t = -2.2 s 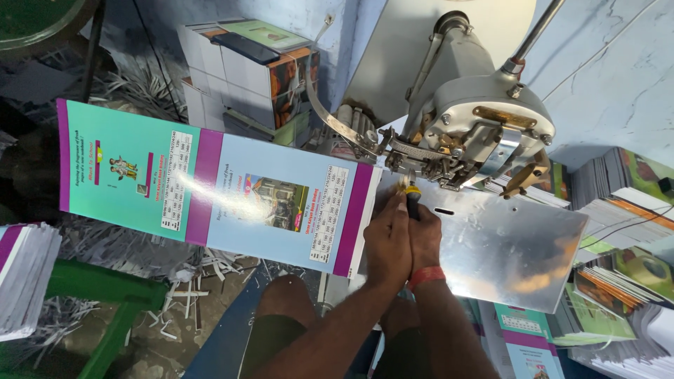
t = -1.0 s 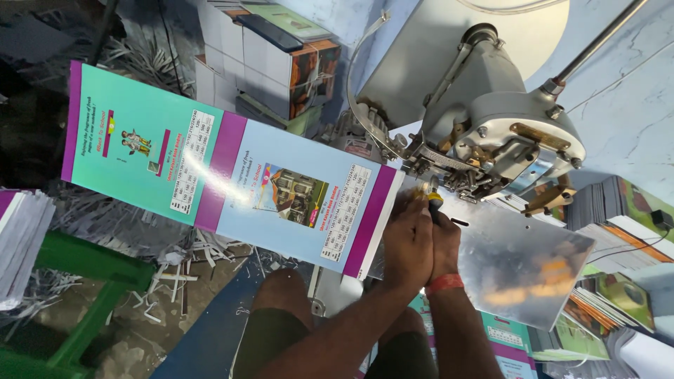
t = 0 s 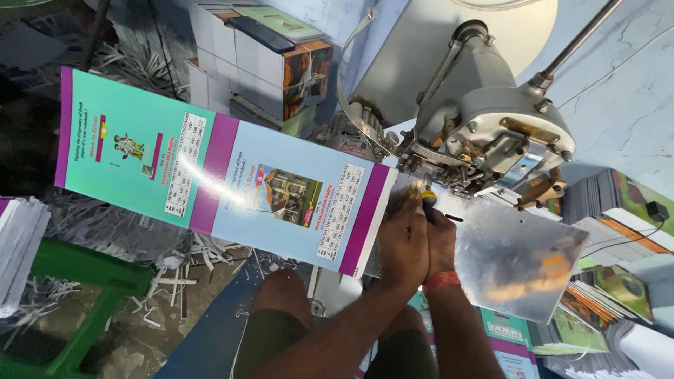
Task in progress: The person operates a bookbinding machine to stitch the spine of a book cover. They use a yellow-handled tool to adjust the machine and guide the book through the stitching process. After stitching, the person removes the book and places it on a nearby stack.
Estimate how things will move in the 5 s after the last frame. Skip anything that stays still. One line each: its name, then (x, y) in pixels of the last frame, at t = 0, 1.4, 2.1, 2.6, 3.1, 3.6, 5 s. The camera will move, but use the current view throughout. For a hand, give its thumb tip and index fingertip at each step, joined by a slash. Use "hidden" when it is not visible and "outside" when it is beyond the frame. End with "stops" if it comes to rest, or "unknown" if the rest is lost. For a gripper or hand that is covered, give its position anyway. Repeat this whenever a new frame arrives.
yellow and black handled pliers: (428, 199) (423, 206) (419, 199) (415, 195) (425, 195) (432, 198) (426, 201)
left hand: (416, 211)/(420, 196) (400, 215)/(405, 203) (417, 215)/(417, 200) (416, 212)/(414, 191) (430, 210)/(426, 193) (436, 216)/(431, 197) (426, 219)/(419, 200)
right hand: (415, 213)/(416, 214) (410, 226)/(407, 221) (410, 213)/(407, 211) (403, 208)/(405, 210) (409, 216)/(405, 211) (426, 216)/(414, 209) (413, 214)/(414, 218)

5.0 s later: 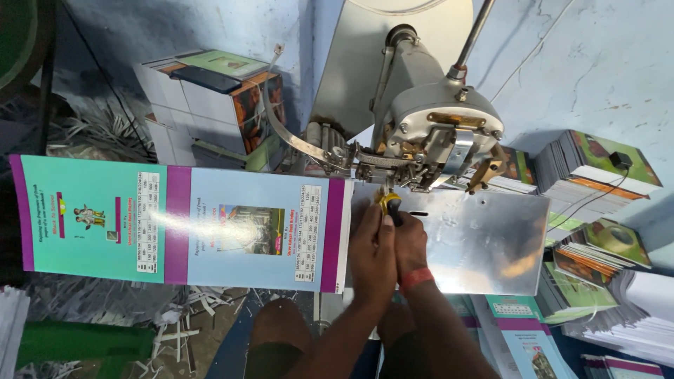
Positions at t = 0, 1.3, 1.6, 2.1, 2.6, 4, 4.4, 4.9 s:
yellow and black handled pliers: (391, 203) (410, 218) (405, 205) (400, 213) (384, 203) stops
left hand: (386, 222)/(378, 205) (386, 180)/(387, 180) (382, 186)/(385, 184) (348, 277)/(357, 284) (345, 266)/(344, 266) (313, 188)/(302, 167) stops
right hand: (381, 218)/(384, 222) (412, 247)/(406, 232) (404, 227)/(410, 223) (394, 242)/(388, 233) (380, 235)/(370, 219) (375, 238)/(369, 225) stops

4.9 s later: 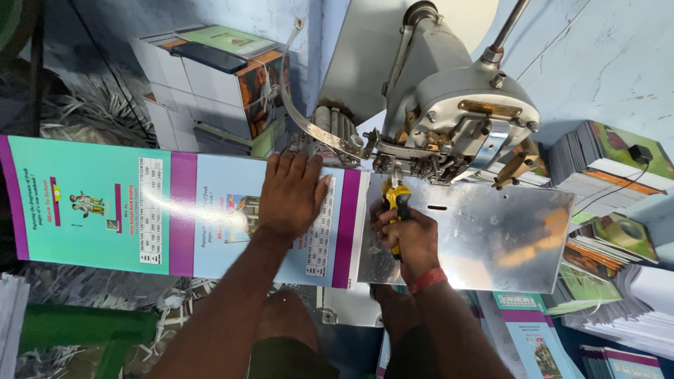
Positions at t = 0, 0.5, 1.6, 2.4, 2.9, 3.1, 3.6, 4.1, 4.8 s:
right hand: (389, 234)/(383, 218) (390, 235)/(384, 219) (391, 229)/(388, 217) (388, 227)/(384, 218) (385, 225)/(382, 218) (384, 223)/(381, 215) (385, 224)/(380, 216) (386, 219)/(382, 217) (380, 214)/(377, 212)

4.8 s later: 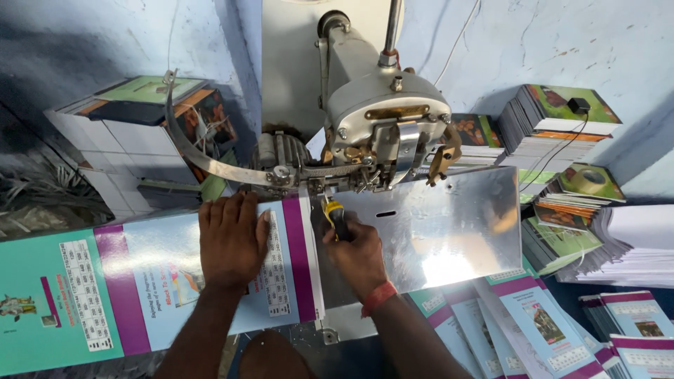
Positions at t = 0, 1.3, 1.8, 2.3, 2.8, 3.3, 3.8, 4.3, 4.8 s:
yellow and black handled pliers: (334, 212) (356, 292) (402, 270) (425, 16) (392, 68) (387, 63) stops
left hand: (265, 214)/(250, 193) (267, 213)/(253, 193) (267, 214)/(252, 193) (259, 223)/(245, 194) (260, 221)/(247, 193) (262, 219)/(246, 191) (262, 220)/(245, 193) (281, 219)/(282, 209) (329, 204)/(329, 214)
right hand: (329, 236)/(327, 234) (379, 337)/(363, 324) (411, 298)/(399, 276) (424, 49)/(419, 19) (422, 72)/(401, 56) (452, 176)/(451, 169) (385, 187)/(390, 184) (386, 210)/(385, 203) (360, 205)/(363, 195)

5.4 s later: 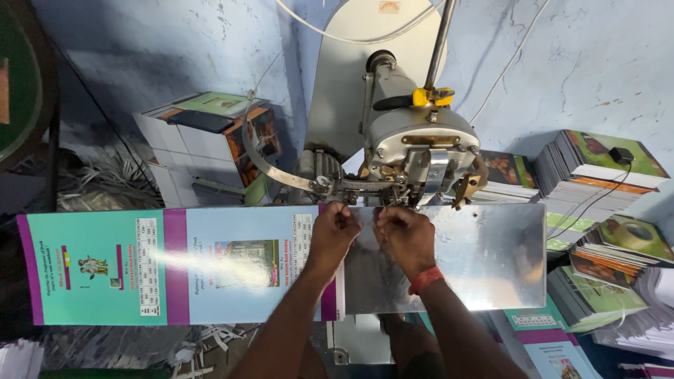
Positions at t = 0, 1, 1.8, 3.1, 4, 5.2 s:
open notebook with green, blue and purple cover: (177, 266) (177, 266) (179, 269) (432, 258) (467, 257) (416, 261)
left hand: (362, 225)/(352, 220) (332, 217)/(338, 216) (53, 190)/(47, 198) (280, 211)/(284, 203) (317, 216)/(320, 203) (266, 213)/(266, 193)
right hand: (390, 223)/(382, 215) (382, 238)/(375, 227) (461, 276)/(452, 272) (432, 222)/(431, 201) (468, 220)/(465, 202) (511, 205)/(540, 187)

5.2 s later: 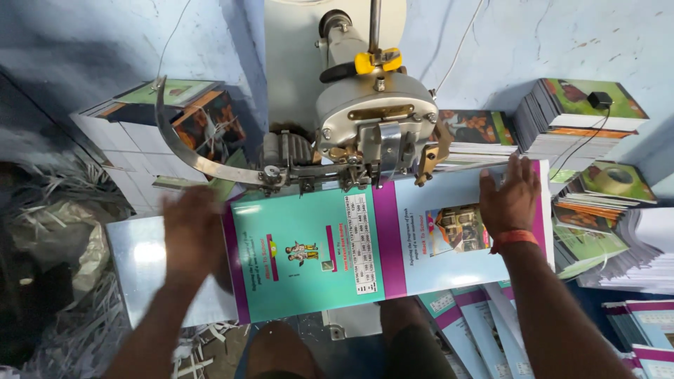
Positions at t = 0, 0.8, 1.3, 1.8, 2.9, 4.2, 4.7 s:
open notebook with green, blue and purple cover: (390, 240) (177, 272) (178, 272) (296, 254) (406, 236) (458, 229) (497, 224)
left hand: (218, 212)/(215, 190) (88, 216)/(70, 207) (84, 213)/(71, 219) (126, 222)/(113, 211) (246, 207)/(240, 193) (304, 213)/(299, 192) (345, 206)/(337, 186)
right hand: (482, 170)/(512, 148) (548, 191)/(565, 166) (409, 198)/(412, 189) (439, 190)/(442, 173) (392, 207)/(392, 177) (447, 198)/(443, 172) (484, 192)/(484, 166)

